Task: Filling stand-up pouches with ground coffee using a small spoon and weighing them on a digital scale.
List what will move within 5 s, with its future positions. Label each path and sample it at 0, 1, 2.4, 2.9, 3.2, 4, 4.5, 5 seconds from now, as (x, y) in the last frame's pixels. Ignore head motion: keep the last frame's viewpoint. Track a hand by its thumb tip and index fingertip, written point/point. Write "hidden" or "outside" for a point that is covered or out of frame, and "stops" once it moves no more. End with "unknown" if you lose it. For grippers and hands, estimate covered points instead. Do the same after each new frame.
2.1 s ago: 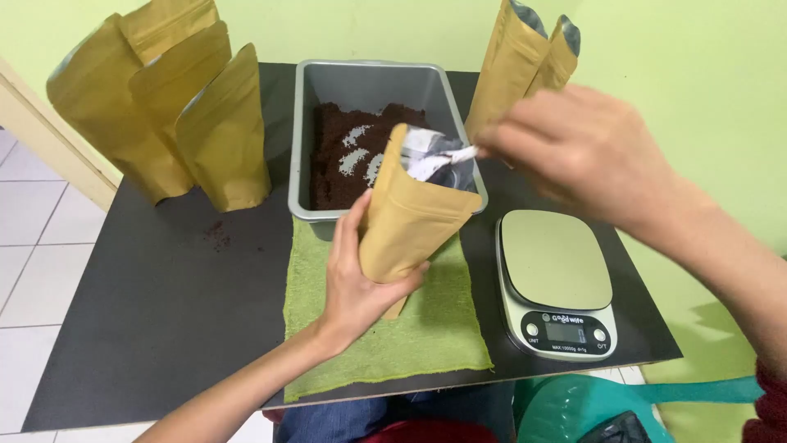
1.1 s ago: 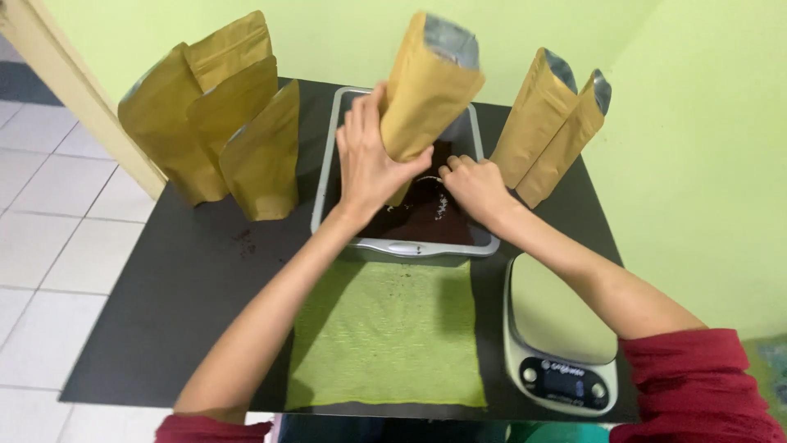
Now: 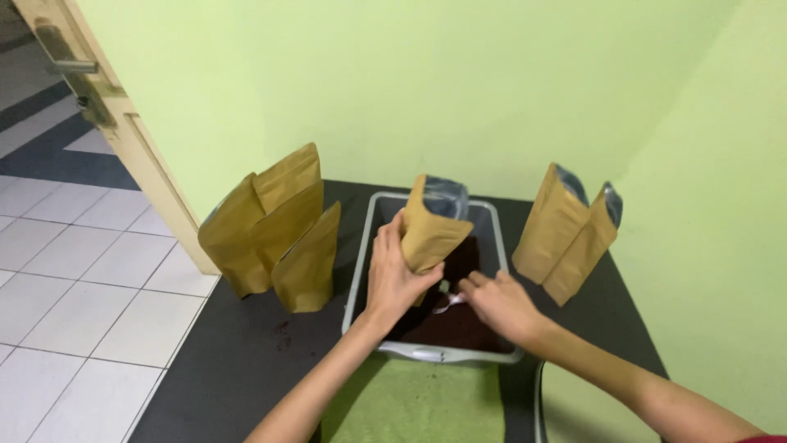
kraft stand-up pouch with foil lining: (432, 231) (412, 211) (424, 241) (431, 249) (429, 244) (403, 309) (372, 404) (409, 419)
small white plastic spoon: (454, 299) (442, 287) (535, 244) (458, 212) (482, 223) (464, 347) (491, 354) (491, 354)
left hand: (441, 270)/(402, 213) (435, 247)/(380, 195) (426, 276)/(402, 225) (430, 287)/(411, 231) (430, 282)/(405, 227) (438, 370)/(374, 285) (404, 442)/(362, 387) outside/(358, 392)
right hand: (462, 297)/(462, 289) (459, 289)/(452, 285) (547, 245)/(545, 251) (488, 203)/(474, 219) (496, 230)/(492, 230) (476, 336)/(449, 320) outside/(426, 435) outside

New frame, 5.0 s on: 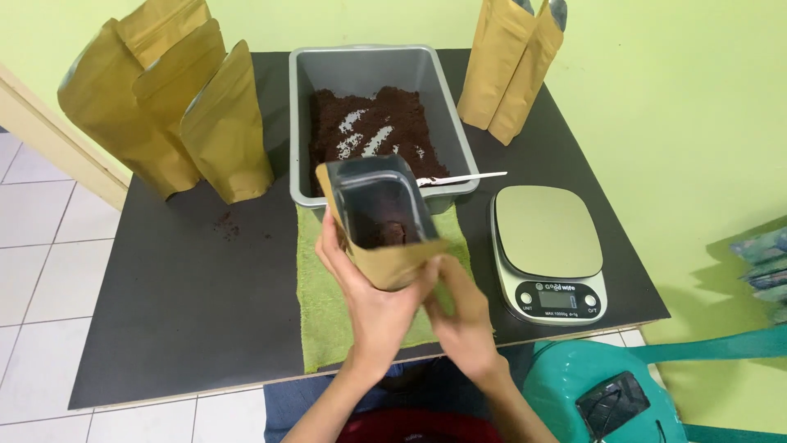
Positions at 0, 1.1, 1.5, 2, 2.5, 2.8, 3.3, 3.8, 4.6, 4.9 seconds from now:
kraft stand-up pouch with foil lining: (384, 234) (414, 245) (645, 239) (615, 185) (618, 182) (618, 182) (618, 182) (616, 183) (325, 28) (316, 21)
small white plastic spoon: (455, 178) (455, 178) (455, 178) (455, 178) (455, 178) (455, 178) (455, 178) (455, 178) (426, 180) (426, 158)
left hand: (440, 265)/(325, 211) (376, 264)/(385, 285) (391, 273)/(398, 250) (401, 273)/(409, 254) (400, 274)/(405, 266) (398, 268)/(406, 265) (395, 271)/(401, 264) (438, 282)/(428, 246) (367, 81)/(272, 30) (359, 94)/(264, 35)
right hand: (426, 288)/(424, 265) (447, 270)/(439, 268) (621, 273)/(638, 274) (623, 234)/(624, 229) (436, 300)/(442, 286) (438, 300)/(443, 290) (485, 299)/(479, 291) (627, 224)/(634, 234) (428, 177)/(427, 173) (433, 162)/(441, 157)

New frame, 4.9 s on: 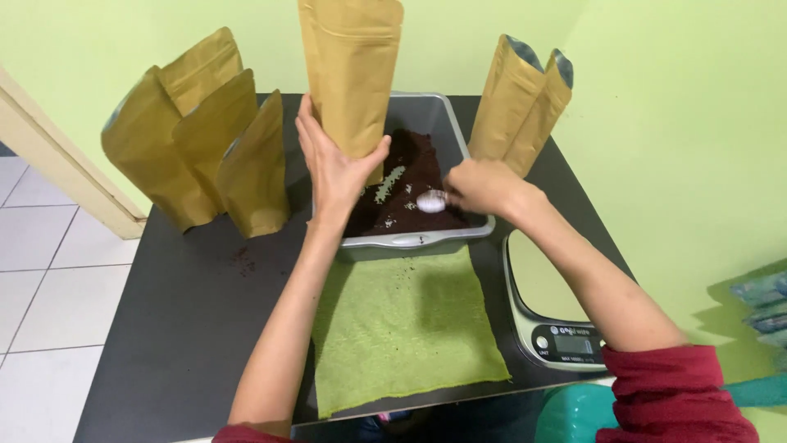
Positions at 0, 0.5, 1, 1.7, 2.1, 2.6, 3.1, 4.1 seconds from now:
kraft stand-up pouch with foil lining: (352, 76) (360, 69) (361, 72) (360, 82) (362, 83) (362, 85) (374, 101) (378, 104)
small white plastic spoon: (443, 199) hidden hidden (408, 201) (389, 216) (434, 191) (479, 116) hidden
left hand: (388, 142)/(306, 88) (385, 141)/(308, 89) (383, 146)/(308, 92) (385, 144)/(311, 97) (385, 146)/(311, 98) (386, 147)/(313, 101) (389, 164)/(335, 118) (386, 171)/(339, 124)
right hand: (451, 204)/(458, 199) (429, 133)/(425, 139) (434, 142)/(432, 147) (412, 193)/(412, 195) (400, 207)/(396, 221) (443, 178)/(441, 196) (494, 105)/(485, 119) unknown

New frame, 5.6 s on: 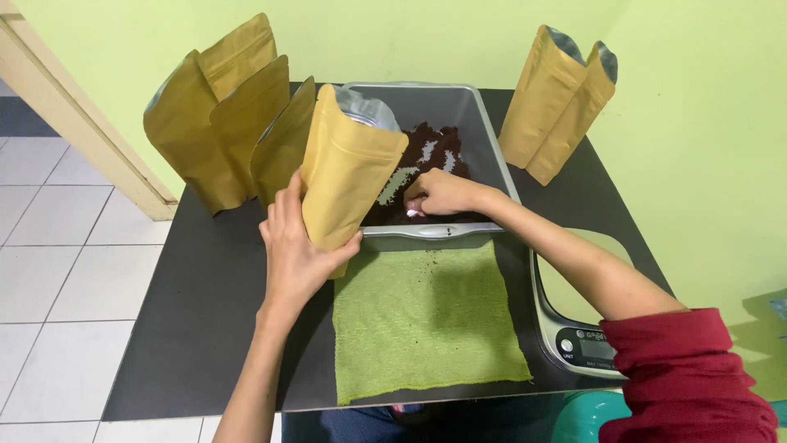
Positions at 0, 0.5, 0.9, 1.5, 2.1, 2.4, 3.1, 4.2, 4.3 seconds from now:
kraft stand-up pouch with foil lining: (346, 170) (353, 173) (370, 172) (379, 155) (416, 98) (454, 86) (403, 93) (389, 126) (394, 126)
small white plastic spoon: (414, 213) (473, 140) (488, 96) (456, 86) (458, 176) (463, 174) (427, 172) (511, 91) (513, 77)
left hand: (359, 243)/(300, 169) (360, 243)/(307, 176) (361, 241)/(323, 172) (368, 229)/(330, 150) (412, 167)/(354, 82) (454, 146)/(397, 76) (413, 135)/(354, 82) (388, 207)/(331, 138) (389, 211)/(336, 140)
right hand: (406, 206)/(407, 213) (471, 131)/(470, 146) (498, 86)/(504, 111) (463, 86)/(463, 85) (468, 174)/(467, 172) (470, 171)/(473, 173) (445, 173)/(442, 177) (531, 87)/(524, 101) (539, 74)/(531, 94)

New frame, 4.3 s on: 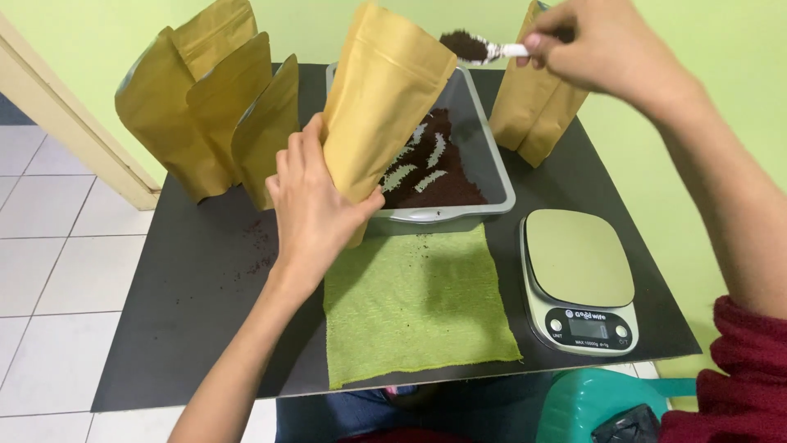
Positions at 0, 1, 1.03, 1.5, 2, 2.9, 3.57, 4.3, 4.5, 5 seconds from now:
kraft stand-up pouch with foil lining: (380, 105) (467, 216) (467, 222) (465, 262) (479, 268) (666, 206) (639, 206) stops
small white plastic spoon: (502, 50) (465, 157) (465, 160) (453, 192) stops
left hand: (378, 193)/(320, 119) (477, 279)/(394, 216) (479, 282)/(394, 221) (401, 288)/(409, 270) (412, 294)/(419, 272) (416, 305)/(418, 286) (402, 290)/(411, 284) (397, 293)/(404, 285) (396, 284)/(406, 284) (396, 284)/(406, 283)
right hand: (528, 48)/(520, 69) (528, 253)/(499, 239) (517, 271)/(498, 254) (468, 310)/(468, 301) (478, 308)/(477, 283) (650, 262)/(664, 273) (487, 374)/(476, 360) (490, 366)/(480, 359) (494, 362)/(483, 360) (481, 363)/(476, 356)

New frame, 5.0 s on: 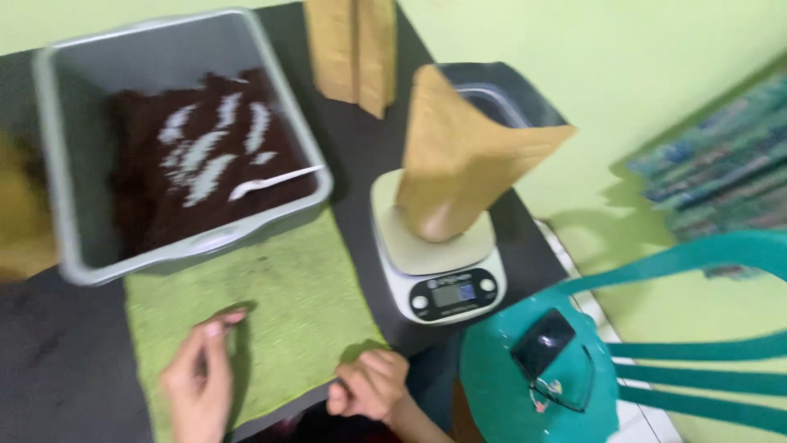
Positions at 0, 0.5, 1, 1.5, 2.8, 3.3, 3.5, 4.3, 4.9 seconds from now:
kraft stand-up pouch with foil lining: (470, 154) (470, 154) (465, 175) (307, 328) (291, 357) (296, 379) (300, 373) (256, 419) (256, 406)
left hand: (217, 329)/(239, 317) (229, 383)/(227, 375) (229, 423)/(164, 354) (271, 417)/(255, 369) (247, 394)/(246, 381) (255, 413)/(254, 380) (247, 403)/(258, 380) outside (211, 431)/(191, 425)
right hand: (335, 388)/(339, 372) (484, 244)/(535, 221) (477, 229)/(483, 250) (313, 344)/(315, 335) (283, 361)/(284, 359) (272, 399)/(272, 372) (278, 389)/(292, 380) (246, 425)/(245, 408) (243, 409)/(248, 391)

